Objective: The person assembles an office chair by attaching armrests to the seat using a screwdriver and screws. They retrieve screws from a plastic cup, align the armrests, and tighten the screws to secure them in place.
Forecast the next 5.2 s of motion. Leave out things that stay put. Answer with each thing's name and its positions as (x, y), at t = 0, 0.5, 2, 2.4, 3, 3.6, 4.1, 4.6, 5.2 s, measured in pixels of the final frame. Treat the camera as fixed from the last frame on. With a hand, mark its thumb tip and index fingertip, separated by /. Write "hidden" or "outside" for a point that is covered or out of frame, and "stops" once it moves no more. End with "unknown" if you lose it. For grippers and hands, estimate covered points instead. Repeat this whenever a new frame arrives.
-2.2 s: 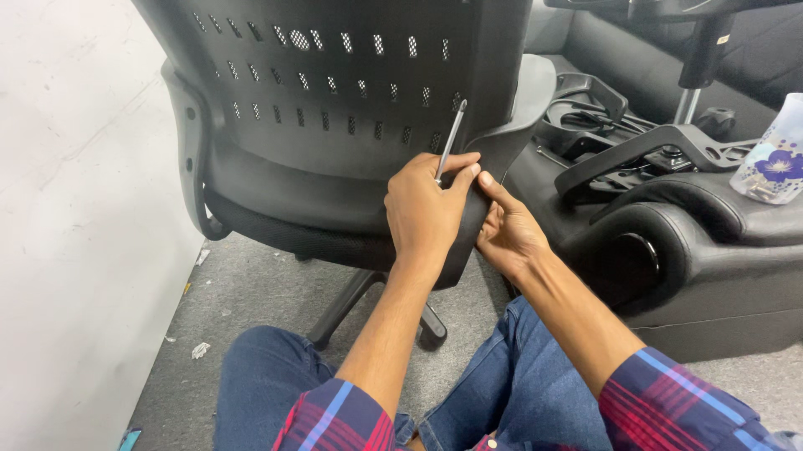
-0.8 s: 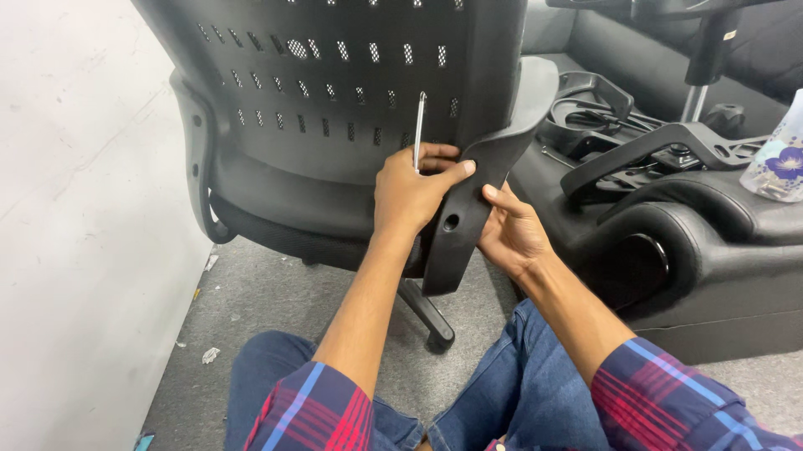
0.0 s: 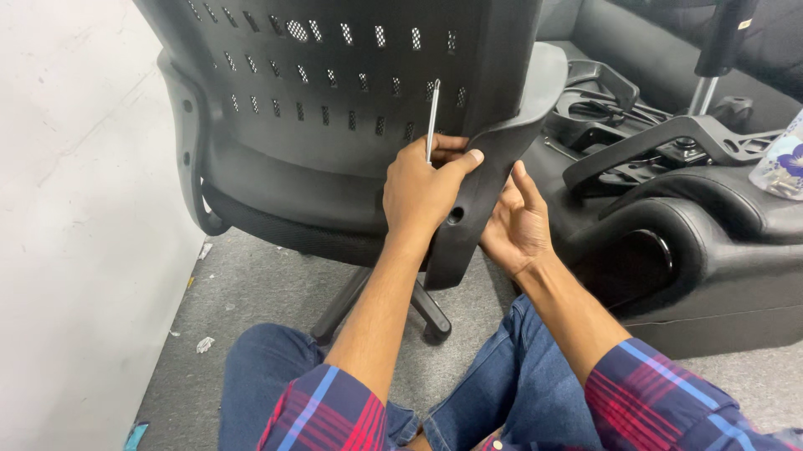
black-handled screwdriver: (428, 160) (422, 164) (411, 261) (415, 247) (406, 248) (402, 250) (402, 249) (378, 237) (377, 240)
black office chair with perforated back: (348, 138) (348, 138) (340, 140) (342, 143) (340, 148) (338, 148) (338, 146) (331, 146) (328, 145)
black plastic armrest: (506, 139) (505, 141) (502, 145) (503, 145) (496, 153) (490, 156) (491, 156) (479, 156) (474, 155)
small metal screw: hidden hidden (473, 160) (473, 160) (468, 166) (463, 169) (463, 169) (451, 169) (446, 167)
left hand: (479, 157)/(466, 150) (479, 154)/(461, 152) (428, 223)/(425, 201) (412, 246)/(437, 208) (398, 235)/(418, 212) (397, 245)/(410, 212) (398, 248)/(401, 221) (380, 242)/(373, 216) (374, 241)/(362, 220)
right hand: (520, 167)/(481, 157) (518, 170)/(490, 163) (516, 168)/(489, 164) (514, 160)/(522, 144) (493, 121)/(499, 107) (485, 122)/(495, 117) (484, 120)/(499, 111) (472, 119)/(491, 116) (466, 121)/(490, 121)

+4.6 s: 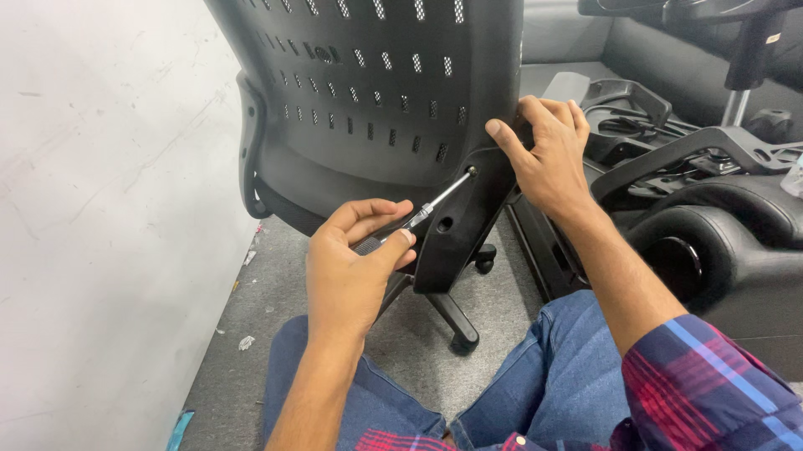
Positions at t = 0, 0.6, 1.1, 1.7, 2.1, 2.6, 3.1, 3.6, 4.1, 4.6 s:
black-handled screwdriver: (404, 227) (403, 229) (402, 226) (401, 227) (397, 223) (393, 207) (388, 220) (395, 224) (385, 221) (391, 224)
left hand: (406, 230)/(399, 209) (400, 230)/(389, 213) (398, 230)/(388, 212) (393, 225)/(387, 208) (380, 211)/(391, 229) (396, 218)/(383, 176) (371, 208)/(372, 192) (404, 235)/(395, 197) (364, 217)/(388, 208) (389, 230)/(388, 196)
right hand: (490, 124)/(508, 121) (484, 125)/(507, 126) (482, 125)/(502, 127) (480, 126)/(501, 127) (479, 125)/(501, 128) stops

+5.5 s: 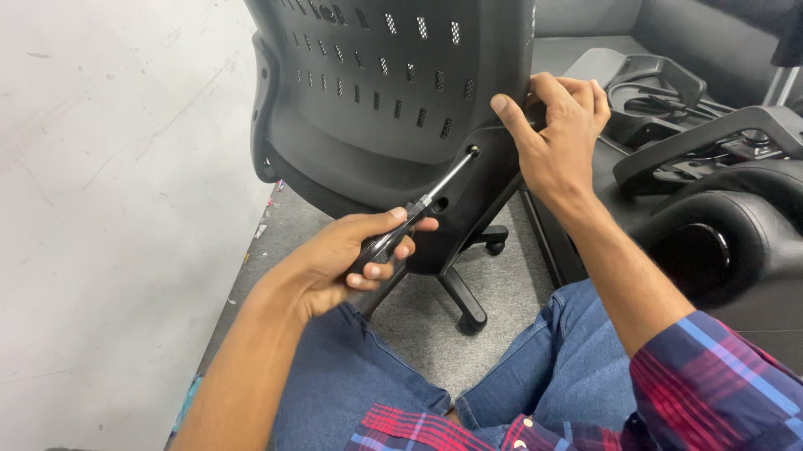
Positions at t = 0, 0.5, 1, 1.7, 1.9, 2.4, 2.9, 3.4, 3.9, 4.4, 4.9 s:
black-handled screwdriver: (408, 218) (411, 202) (404, 201) (432, 208) (424, 213) (413, 224) (419, 226) (414, 223) (412, 186) (413, 207) (405, 209)
left hand: (403, 213)/(432, 229) (423, 202)/(414, 181) (402, 189)/(404, 180) (407, 199)/(441, 207) (409, 196)/(441, 210) (399, 217)/(432, 238) (404, 217)/(436, 236) (399, 213)/(428, 232) (391, 211)/(414, 180) (404, 215)/(418, 200) (404, 199)/(416, 183)

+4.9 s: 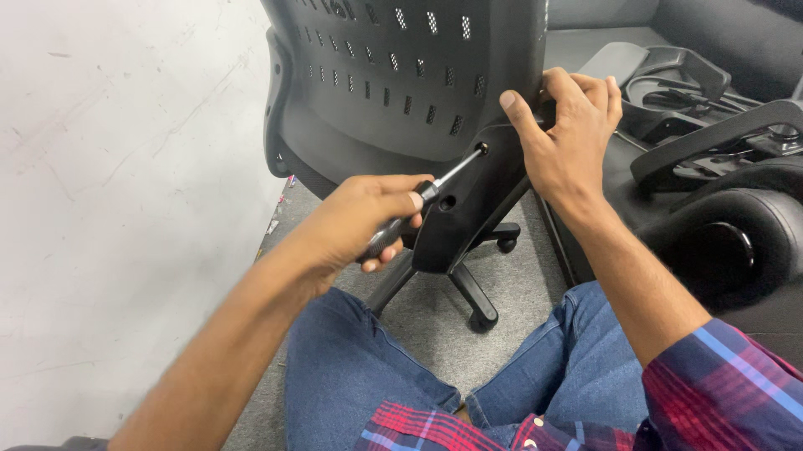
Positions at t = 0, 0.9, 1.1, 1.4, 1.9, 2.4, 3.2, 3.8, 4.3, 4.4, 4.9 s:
black-handled screwdriver: (414, 204) (421, 213) (412, 210) (412, 184) (429, 228) (388, 194) (397, 210) (392, 195) (401, 184) (401, 187) (391, 209)
small metal screw: (483, 148) (478, 146) (479, 146) (471, 150) (468, 149) stops
left hand: (413, 194)/(425, 178) (415, 194)/(461, 209) (431, 194)/(433, 222) (408, 194)/(395, 190) (419, 242)/(430, 229) (385, 175)/(397, 195) (398, 202)/(401, 231) (391, 190)/(392, 197) (410, 200)/(393, 175) (407, 193)/(394, 170) (389, 194)/(395, 217)

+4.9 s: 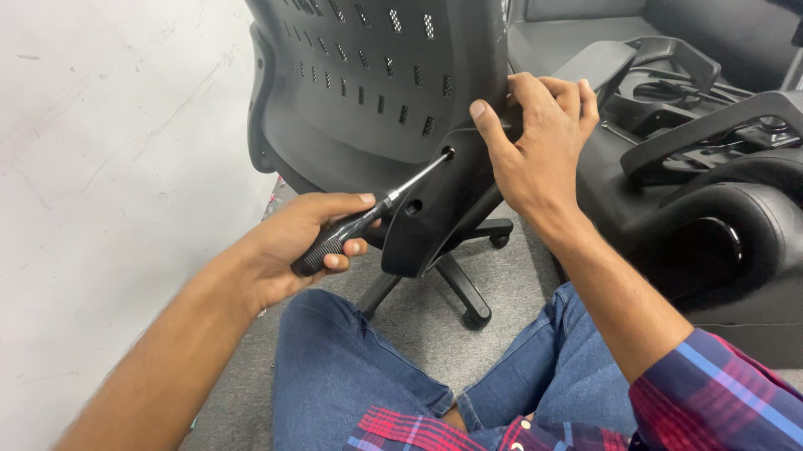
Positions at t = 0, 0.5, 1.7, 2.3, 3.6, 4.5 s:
black-handled screwdriver: (371, 213) (370, 205) (370, 211) (374, 212) (369, 204) (377, 192)
left hand: (369, 197)/(376, 220) (341, 202)/(371, 212) (340, 198)/(354, 228) (364, 234)/(354, 203) (352, 208)/(372, 190) (374, 215)/(383, 169)

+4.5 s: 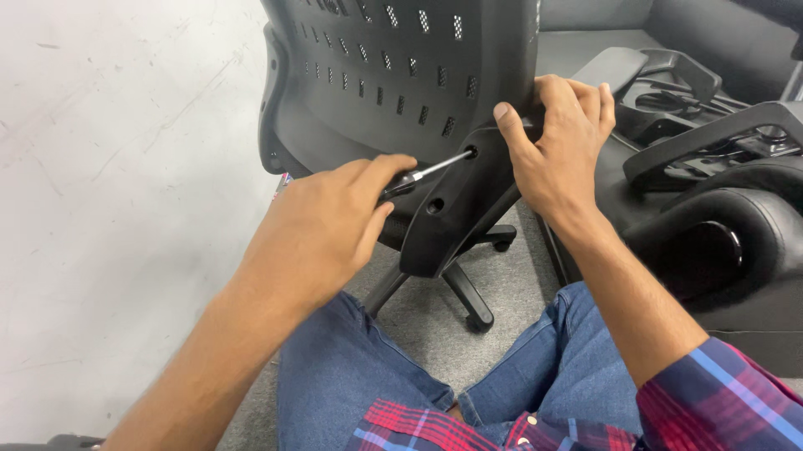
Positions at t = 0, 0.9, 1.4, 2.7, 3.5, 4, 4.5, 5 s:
black-handled screwdriver: (395, 188) (399, 192) (395, 205) (392, 204) (412, 181) (421, 205) (534, 231) (583, 204)
black office chair with perforated back: (374, 116) (372, 116) (370, 116) (369, 116) (374, 114) (375, 114) (399, 119) (405, 124)
black plastic armrest: (497, 140) (499, 141) (497, 141) (494, 142) (497, 140) (502, 139) (570, 123) (603, 95)
small metal screw: (470, 152) (472, 152) (469, 152) (466, 152) (470, 151) (473, 151) (535, 137) (572, 118)
left hand: (392, 210)/(401, 166) (388, 213)/(403, 183) (389, 194)/(397, 179) (371, 191)/(386, 182) (406, 196)/(401, 177) (423, 207)/(418, 168) (555, 219)/(532, 179) (606, 189)/(568, 156)
right hand: (499, 110)/(527, 95) (497, 108)/(519, 94) (495, 109)/(519, 95) (489, 122)/(517, 95) (494, 117)/(523, 94) (493, 134)/(525, 84) (609, 99)/(633, 82) (585, 221)/(588, 189)

